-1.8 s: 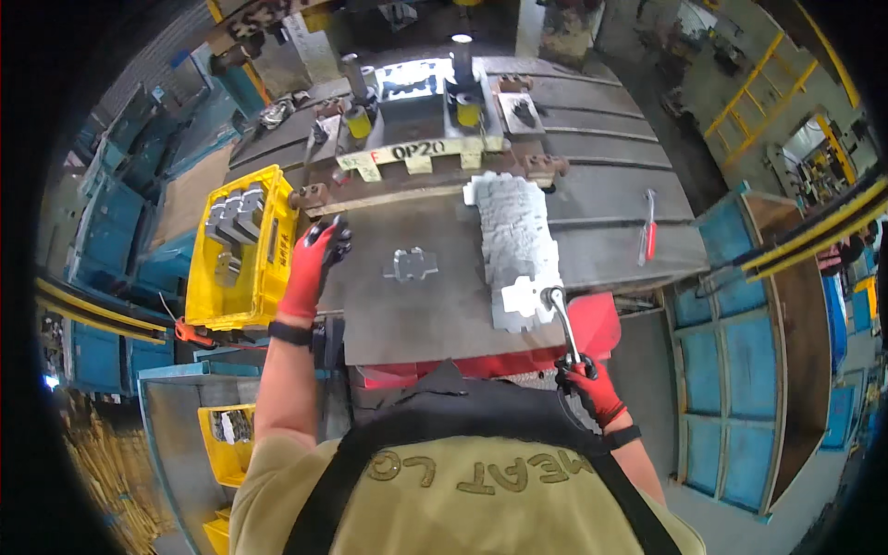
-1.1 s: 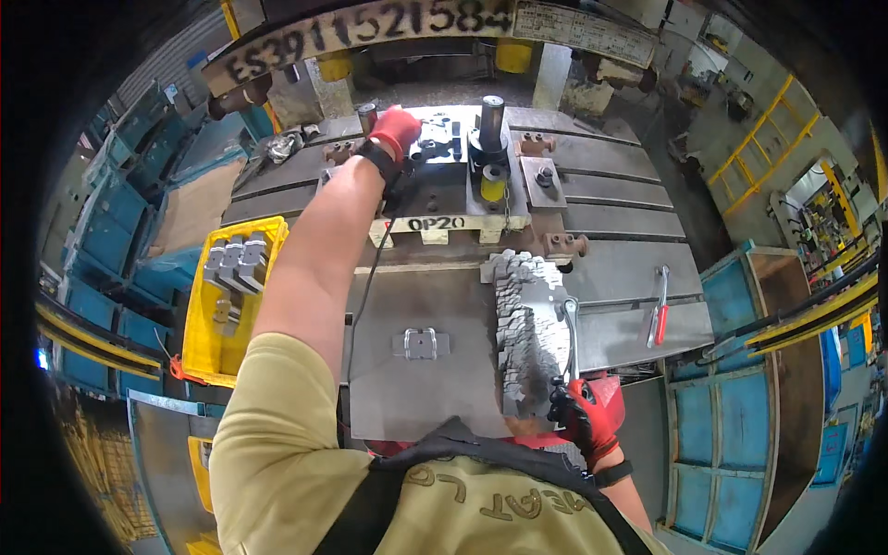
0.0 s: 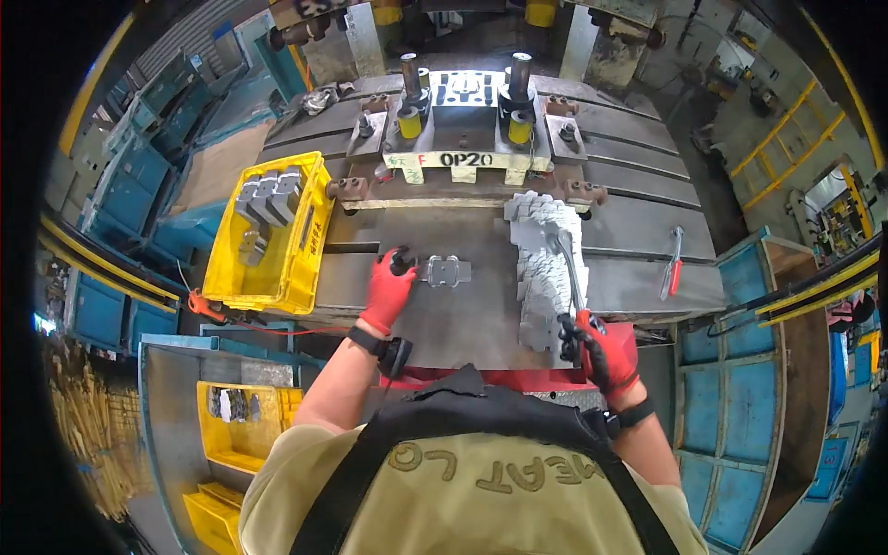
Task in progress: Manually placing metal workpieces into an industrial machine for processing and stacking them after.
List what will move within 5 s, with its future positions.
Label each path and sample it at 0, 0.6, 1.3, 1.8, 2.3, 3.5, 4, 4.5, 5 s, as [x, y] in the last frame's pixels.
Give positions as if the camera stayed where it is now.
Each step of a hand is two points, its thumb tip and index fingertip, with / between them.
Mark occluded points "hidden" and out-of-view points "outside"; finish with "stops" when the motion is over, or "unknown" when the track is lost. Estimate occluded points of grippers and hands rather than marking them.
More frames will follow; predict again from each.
red-handled metal pickup tool: [576, 287] [510, 107] [577, 159] hidden hidden [580, 371] [585, 334] [583, 313] [590, 313]
notched metal plate: [537, 234] [468, 92] [467, 85] [467, 85] [467, 85] [467, 85] [467, 85] [476, 93] [467, 124]
notched metal plate: hidden hidden hidden hidden hidden [548, 324] [549, 286] [556, 268] [563, 260]
left hand: [425, 271]/[416, 254] [345, 352]/[349, 347] [376, 355]/[381, 358] [410, 378]/[415, 363] [402, 360]/[407, 354] [343, 299]/[352, 291] [408, 178]/[410, 161] [474, 94]/[454, 80] [441, 120]/[447, 120]
right hand: [591, 326]/[585, 326] [519, 123]/[507, 133] [596, 200]/[585, 196] [623, 380]/[627, 378] [613, 366]/[611, 367] [581, 403]/[586, 393] [588, 373]/[589, 366] [588, 359]/[593, 357] [586, 360]/[596, 361]

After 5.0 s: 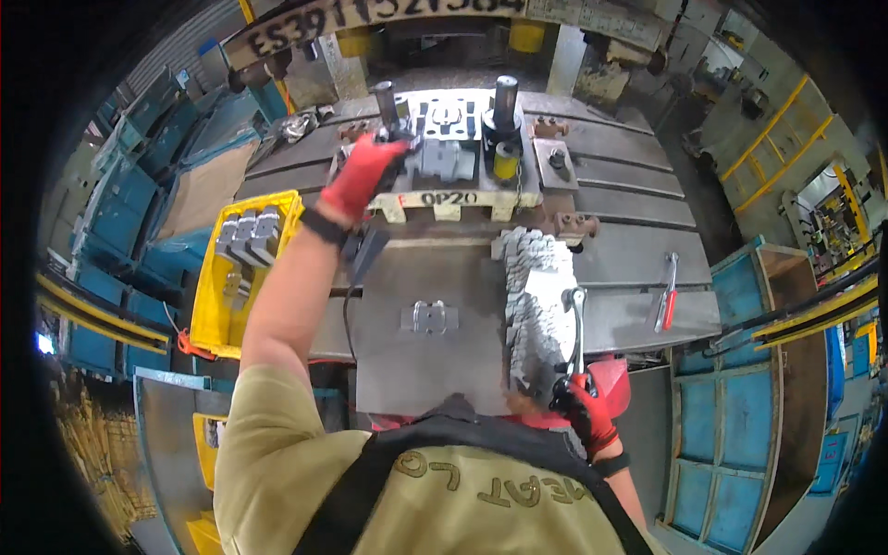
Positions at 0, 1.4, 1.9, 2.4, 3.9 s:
red-handled metal pickup tool: [580, 343] [484, 136] [525, 141] [633, 396] [633, 394]
notched metal plate: [444, 161] [430, 317] stops
notched metal plate: [551, 291] [442, 120] [447, 114] stops
left hand: [418, 152]/[424, 151] [349, 390]/[352, 383] [369, 381]/[371, 379] [401, 410]/[406, 392] [368, 394]/[368, 387]
right hand: [578, 390]/[588, 391] [506, 150]/[493, 154] [551, 186]/[533, 181] [641, 393]/[629, 396] [614, 406]/[629, 401]

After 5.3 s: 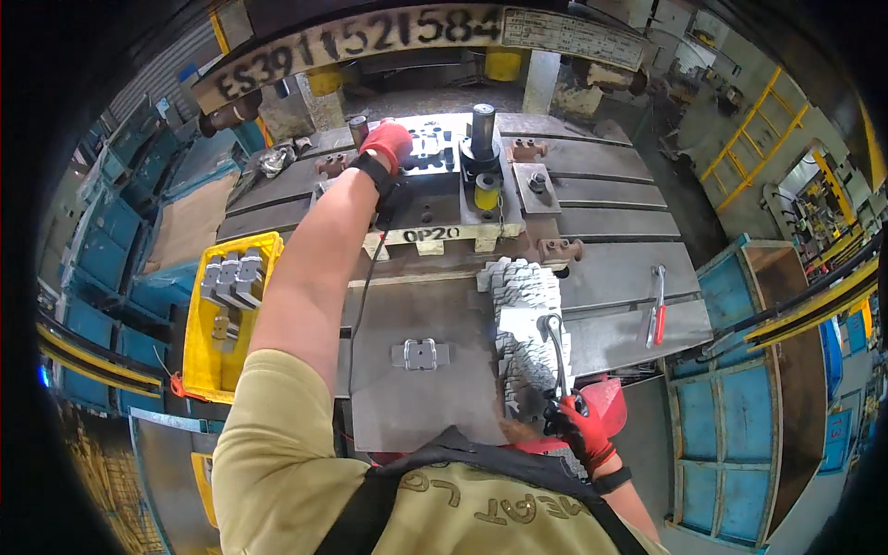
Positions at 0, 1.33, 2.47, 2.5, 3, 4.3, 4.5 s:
red-handled metal pickup tool: [562, 368] [551, 363] [468, 159] [473, 157] [668, 386] hidden hidden
notched metal plate: [426, 143] [422, 346] [418, 355] stops
notched metal plate: [526, 326] [505, 334] [420, 152] stops
left hand: [414, 147]/[407, 141] [409, 341]/[403, 322] [361, 419]/[364, 416] [362, 419]/[365, 416] [397, 442]/[405, 435] [398, 425]/[400, 410] [387, 429]/[389, 416]
right hand: [574, 408]/[574, 404] [572, 398]/[570, 401] [497, 178]/[486, 191] [505, 180]/[492, 192] [663, 388]/[654, 389] [601, 393]/[601, 392] [609, 403]/[612, 404]

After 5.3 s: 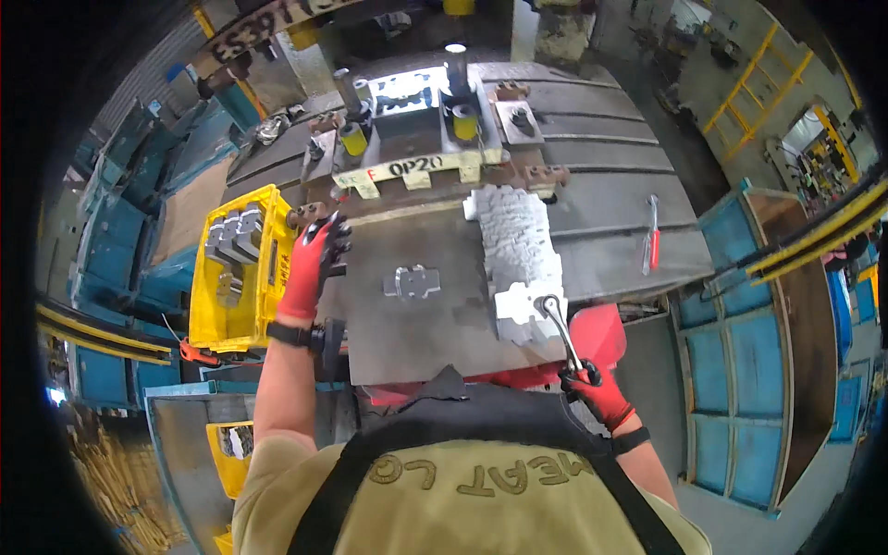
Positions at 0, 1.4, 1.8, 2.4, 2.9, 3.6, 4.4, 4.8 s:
red-handled metal pickup tool: [566, 340] [553, 302] [533, 242] [452, 104] [482, 109] hidden hidden [621, 340]
notched metal plate: [402, 92] [416, 283] stops
notched metal plate: [522, 302] [505, 255] [460, 199] [397, 94] [405, 90] stops
left hand: [349, 226]/[357, 221] [409, 284]/[402, 270] [400, 285]/[391, 270] [358, 336]/[362, 326] [375, 373]/[379, 373] [410, 376]/[413, 367] [402, 372]/[404, 359] [379, 378]/[384, 367]
right hand: [581, 380]/[582, 374] [570, 341]/[573, 340] [562, 275]/[546, 280] [479, 112]/[467, 127] [506, 141]/[498, 149] [611, 353]/[613, 350] [610, 338]/[609, 340] [621, 354]/[630, 351]

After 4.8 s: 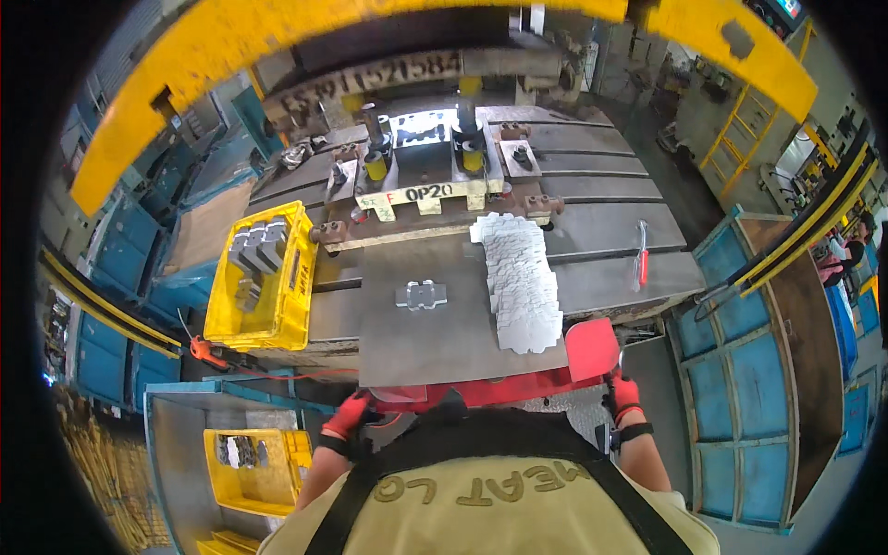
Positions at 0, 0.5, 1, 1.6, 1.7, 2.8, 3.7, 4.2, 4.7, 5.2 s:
red-handled metal pickup tool: [619, 366] [560, 381] [570, 325] [566, 329] [565, 328] [501, 181] [460, 145] [455, 147] [670, 336] hidden
notched metal plate: [420, 129] [420, 129] [420, 129] [430, 115] [426, 130] [422, 294] stops
notched metal plate: hidden [529, 339] [543, 272] [540, 277] [541, 276] [449, 148] [423, 135] stops
left hand: [384, 398]/[388, 389] [349, 322]/[357, 311] [411, 167]/[407, 164] [420, 108]/[423, 105] [410, 129]/[416, 125] [375, 320]/[379, 317] [371, 379]/[375, 376] [380, 382]/[381, 380] [410, 408]/[418, 401] [409, 397]/[414, 388]
right hand: [619, 379]/[628, 376] [572, 415]/[573, 403] [578, 360]/[579, 356] [573, 366]/[577, 362] [573, 365]/[576, 362] [527, 214]/[518, 219] [477, 154]/[479, 172] [471, 157]/[480, 176] [663, 339]/[661, 339] [608, 378]/[609, 378]

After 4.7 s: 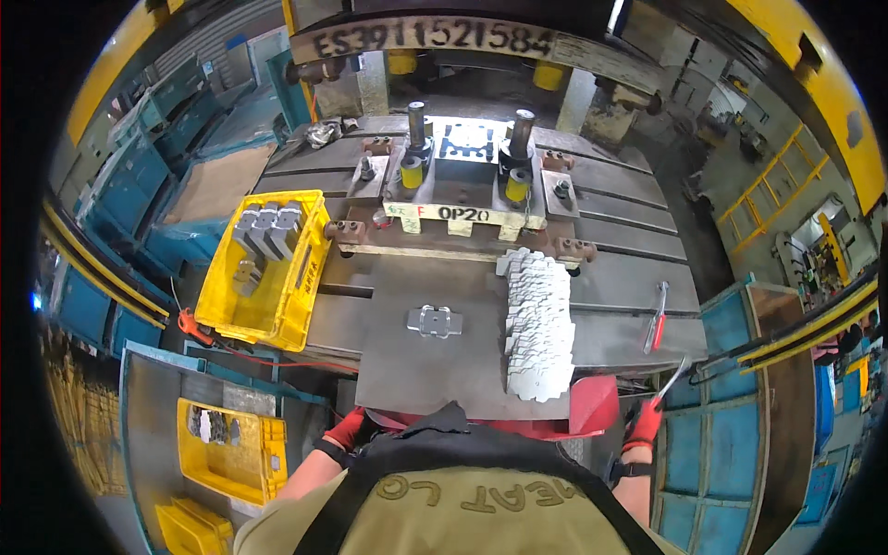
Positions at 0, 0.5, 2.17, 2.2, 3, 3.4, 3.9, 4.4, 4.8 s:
red-handled metal pickup tool: [663, 391] hidden [559, 413] [558, 409] [558, 359] [561, 359] [555, 353] [530, 189] [507, 161]
notched metal plate: [468, 140] [468, 140] [468, 140] [468, 140] [466, 142] [455, 191] [439, 316] [441, 324] [441, 324]
notched metal plate: hidden hidden [526, 367] [525, 363] [532, 311] [539, 307] [526, 300] [490, 155] [469, 148]
left hand: [393, 417]/[402, 410] [393, 404]/[399, 394] [336, 317]/[346, 313] [344, 311]/[353, 304] [460, 136]/[458, 133] [437, 186]/[443, 185] [424, 318]/[424, 303] [434, 337]/[428, 305] [445, 348]/[444, 305]
right hand: [656, 393]/[653, 393] [592, 416]/[593, 416] [561, 450]/[563, 440] [561, 448]/[563, 438] [563, 400]/[564, 399] [564, 401]/[570, 399] [564, 391]/[568, 393] [553, 220]/[536, 222] [530, 176]/[520, 185]

